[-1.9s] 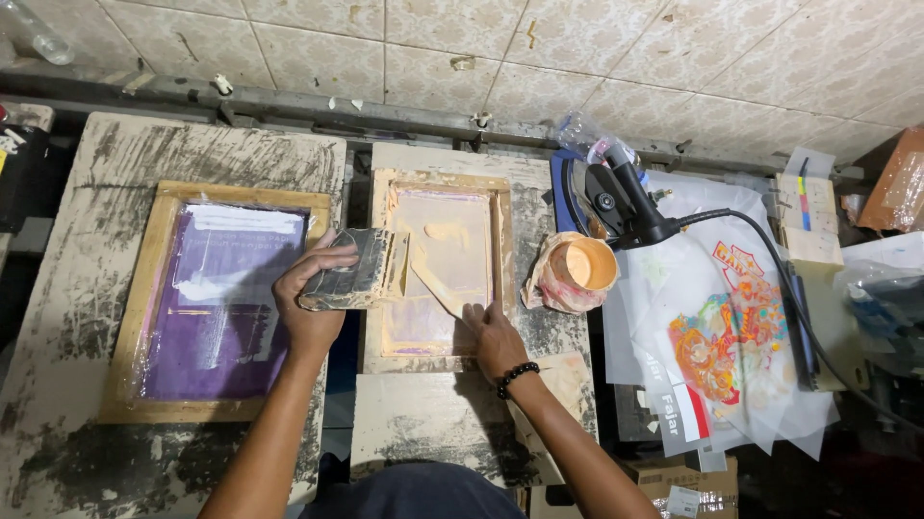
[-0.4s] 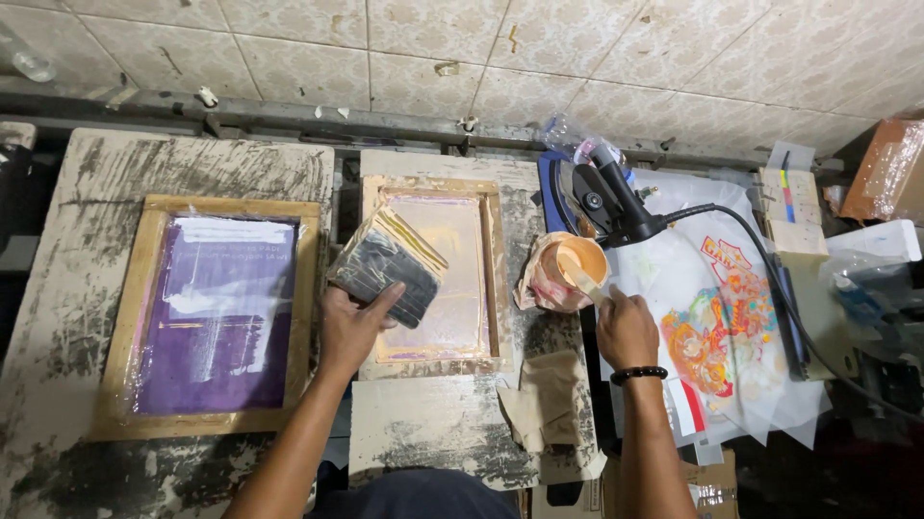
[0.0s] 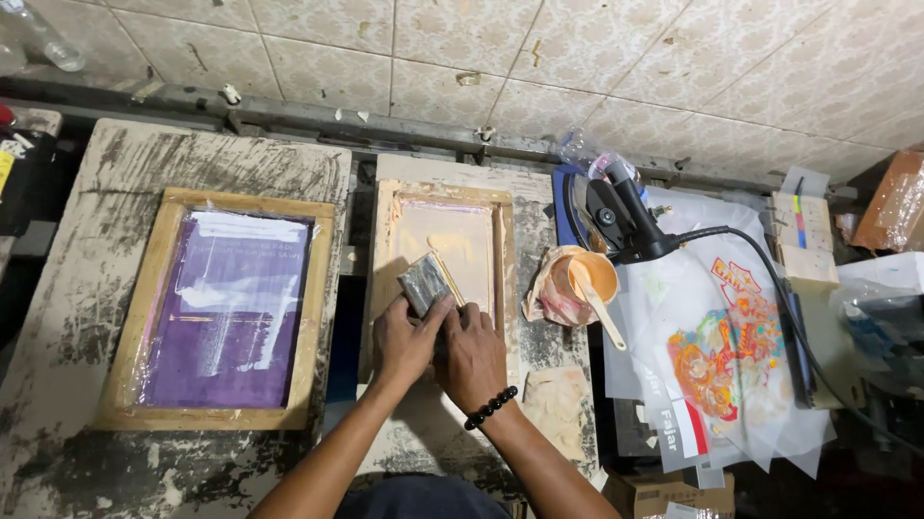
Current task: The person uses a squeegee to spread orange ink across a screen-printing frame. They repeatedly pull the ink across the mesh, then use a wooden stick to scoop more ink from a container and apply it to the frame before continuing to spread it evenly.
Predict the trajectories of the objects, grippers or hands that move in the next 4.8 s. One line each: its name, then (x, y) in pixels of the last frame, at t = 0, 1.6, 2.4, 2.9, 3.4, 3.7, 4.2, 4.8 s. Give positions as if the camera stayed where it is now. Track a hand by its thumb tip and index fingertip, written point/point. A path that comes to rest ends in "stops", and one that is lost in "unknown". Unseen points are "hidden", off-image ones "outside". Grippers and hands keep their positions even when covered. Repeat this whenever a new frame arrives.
ink-stained squeegee: (430, 284) (422, 254) (439, 288) (435, 251) (445, 255) (448, 283) (442, 297) (442, 296)
right hand: (443, 361)/(451, 308) (452, 257)/(449, 261) (464, 277)/(457, 267) (457, 254)/(455, 252) (466, 262)/(457, 252) (473, 277)/(462, 267) (471, 294)/(466, 294) (465, 292)/(457, 291)

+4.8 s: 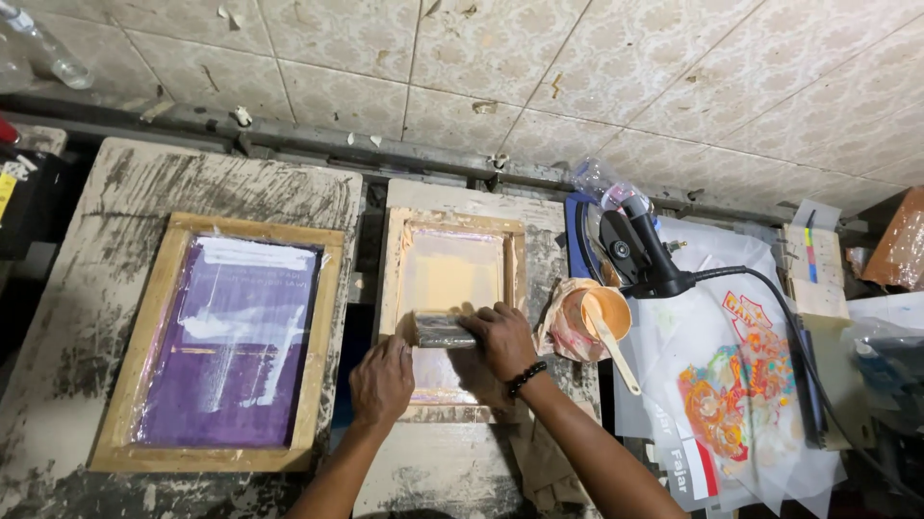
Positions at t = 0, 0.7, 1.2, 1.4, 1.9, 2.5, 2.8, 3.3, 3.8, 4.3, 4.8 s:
ink-stained squeegee: (448, 330) (454, 319) (456, 323) (452, 254) (455, 304) (459, 307) (447, 274) (448, 280) (451, 252) (452, 314) (458, 313)
right hand: (472, 326)/(463, 325) (479, 323)/(475, 316) (480, 318)/(471, 315) (481, 268)/(474, 262) (481, 314)/(475, 303) (481, 314)/(473, 304) (475, 285)/(471, 276) (471, 287)/(464, 279) (479, 271)/(475, 260) (481, 321)/(478, 310) (483, 311)/(475, 308)

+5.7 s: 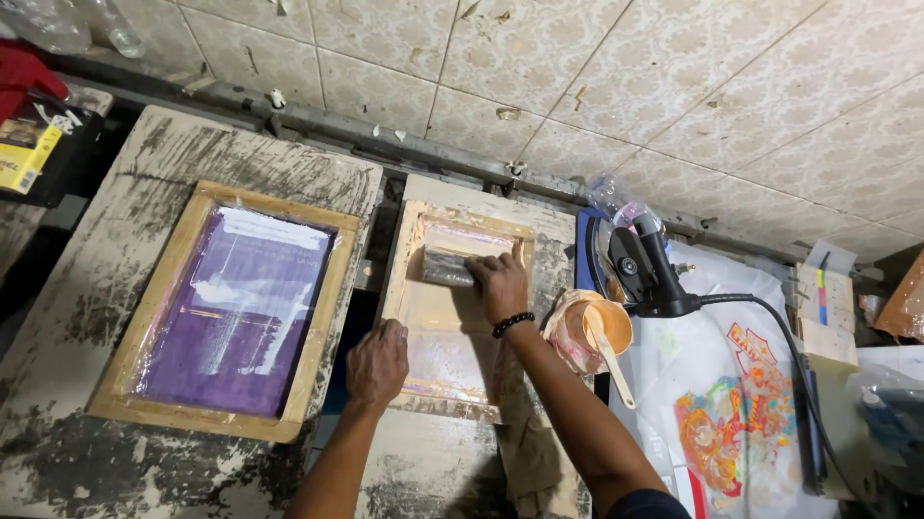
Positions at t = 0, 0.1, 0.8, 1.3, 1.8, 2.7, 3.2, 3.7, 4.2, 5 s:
ink-stained squeegee: (453, 270) (449, 288) (455, 292) (452, 286) (462, 235) (449, 313) (453, 246) (455, 258) (463, 251) (448, 277)
right hand: (479, 278)/(470, 269) (471, 293)/(466, 283) (482, 303)/(478, 292) (475, 297)/(469, 287) (482, 249)/(478, 233) (471, 316)/(466, 311) (480, 265)/(477, 253) (480, 278)/(471, 266) (487, 270)/(484, 256) (470, 290)/(467, 273)

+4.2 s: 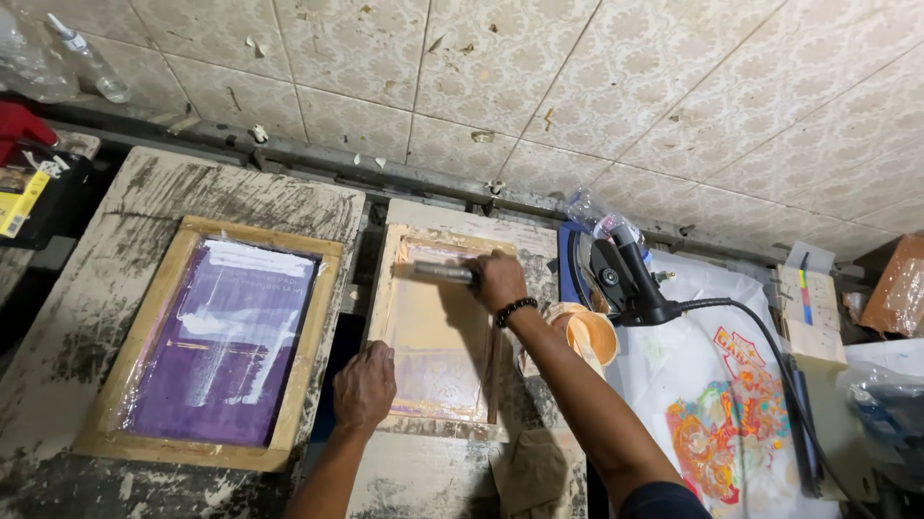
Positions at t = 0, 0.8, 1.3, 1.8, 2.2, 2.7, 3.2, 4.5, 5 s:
ink-stained squeegee: (446, 271) (431, 298) (439, 256) (445, 305) (438, 347) (437, 314) (434, 300) (432, 315) (440, 258)
right hand: (471, 289)/(467, 276) (454, 309)/(450, 293) (461, 270)/(460, 266) (464, 300)/(460, 295) (465, 341)/(456, 331) (462, 313)/(458, 303) (456, 310)/(453, 295) (460, 323)/(451, 318) (465, 277)/(460, 266)

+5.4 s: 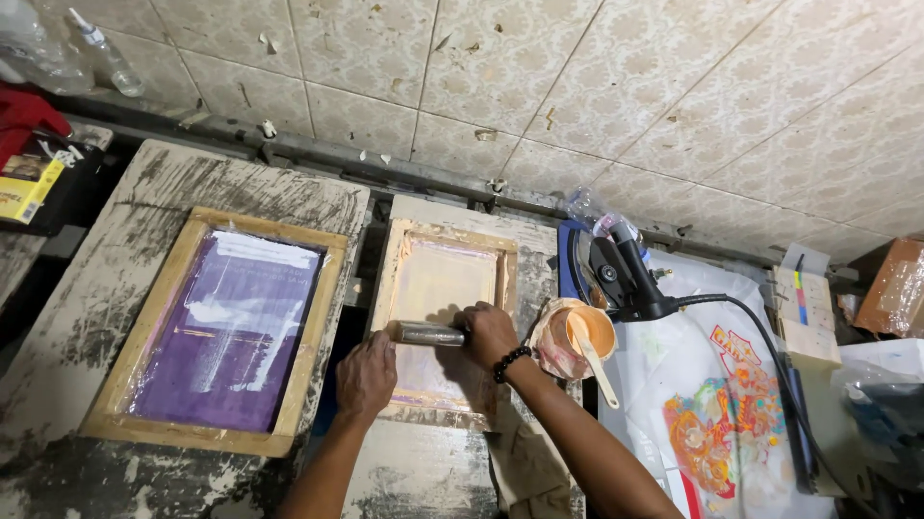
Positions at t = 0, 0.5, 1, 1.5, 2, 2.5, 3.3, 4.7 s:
ink-stained squeegee: (432, 334) (431, 333) (433, 279) (440, 282) (447, 280) (437, 335) (443, 276) (441, 258)
right hand: (468, 341)/(464, 332) (459, 341)/(453, 335) (460, 292)/(461, 280) (468, 299)/(463, 293) (468, 299)/(466, 285) (473, 347)/(467, 337) (467, 293)/(462, 279) (468, 278)/(465, 263)

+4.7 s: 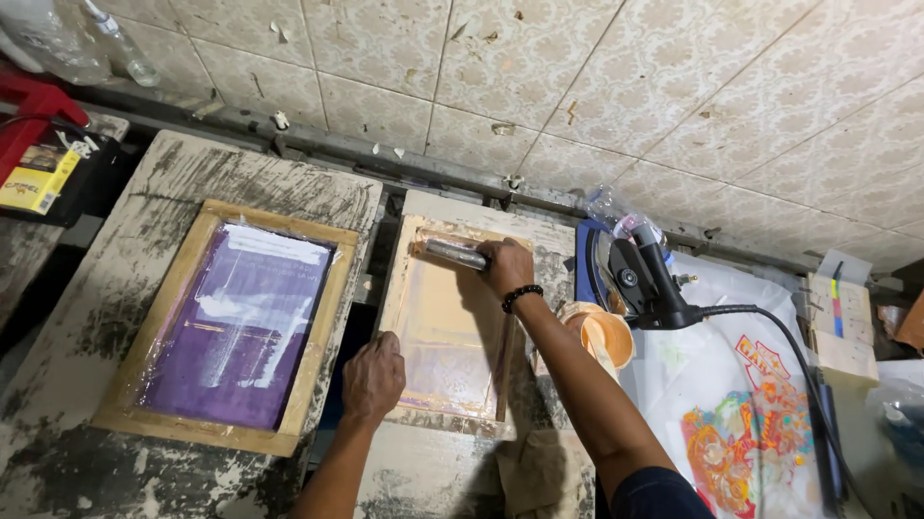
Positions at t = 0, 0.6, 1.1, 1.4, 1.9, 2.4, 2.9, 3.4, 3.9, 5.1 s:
ink-stained squeegee: (456, 254) (450, 340) (484, 347) (465, 344) (420, 356) (462, 374) (540, 365) (576, 341) (614, 294) (519, 339)
wooden screen frame with orange ink: (455, 323) (455, 323) (455, 323) (455, 323) (455, 323) (455, 323) (447, 323) (452, 324) (480, 283) (441, 333)
left hand: (389, 348)/(393, 356) (382, 364)/(390, 363) (471, 372)/(444, 380) (429, 344)/(424, 349) (371, 318)/(385, 326) (409, 335)/(408, 332) (436, 439)/(433, 417) (442, 436)/(438, 416) (478, 350)/(474, 334) (444, 427)/(445, 399)
right hand: (483, 275)/(480, 259) (479, 359)/(475, 343) (465, 355)/(480, 367) (445, 386)/(440, 386) (485, 423)/(497, 417) (455, 426)/(455, 427) (540, 403)/(556, 400) (583, 382)/(578, 384) (628, 341)/(618, 343) (526, 370)/(534, 384)

